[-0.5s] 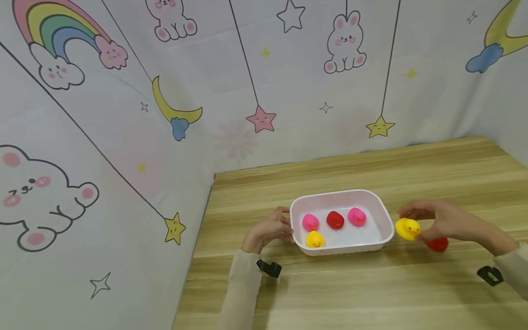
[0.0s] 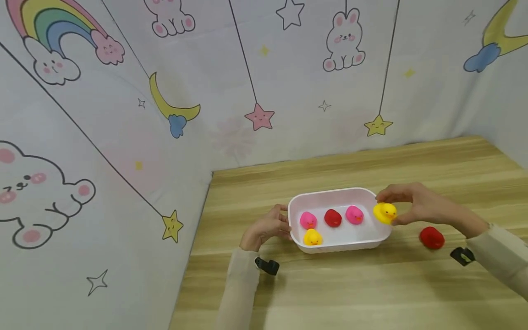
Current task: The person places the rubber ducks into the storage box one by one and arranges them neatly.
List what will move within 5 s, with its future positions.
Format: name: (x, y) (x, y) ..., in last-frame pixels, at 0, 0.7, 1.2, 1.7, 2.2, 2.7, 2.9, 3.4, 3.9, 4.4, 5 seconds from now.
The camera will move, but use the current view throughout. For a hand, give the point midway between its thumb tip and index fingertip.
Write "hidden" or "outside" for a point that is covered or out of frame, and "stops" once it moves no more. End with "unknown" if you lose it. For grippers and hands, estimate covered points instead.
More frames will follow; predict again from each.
yellow rubber duck: (384, 213) (352, 207) (340, 219) (338, 229) (337, 234) stops
right hand: (375, 213) (344, 207) (332, 222) (329, 228) (327, 232) (331, 232) (342, 230) (366, 222) (423, 215) (424, 236) (421, 231)

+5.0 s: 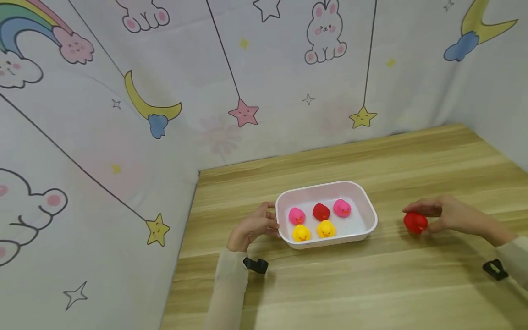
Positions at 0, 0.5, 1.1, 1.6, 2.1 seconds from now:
red rubber duck: (415, 222) (400, 206) (374, 196) (351, 205) (346, 219)
right hand: (405, 221) (390, 207) (365, 198) (343, 208) (339, 223)

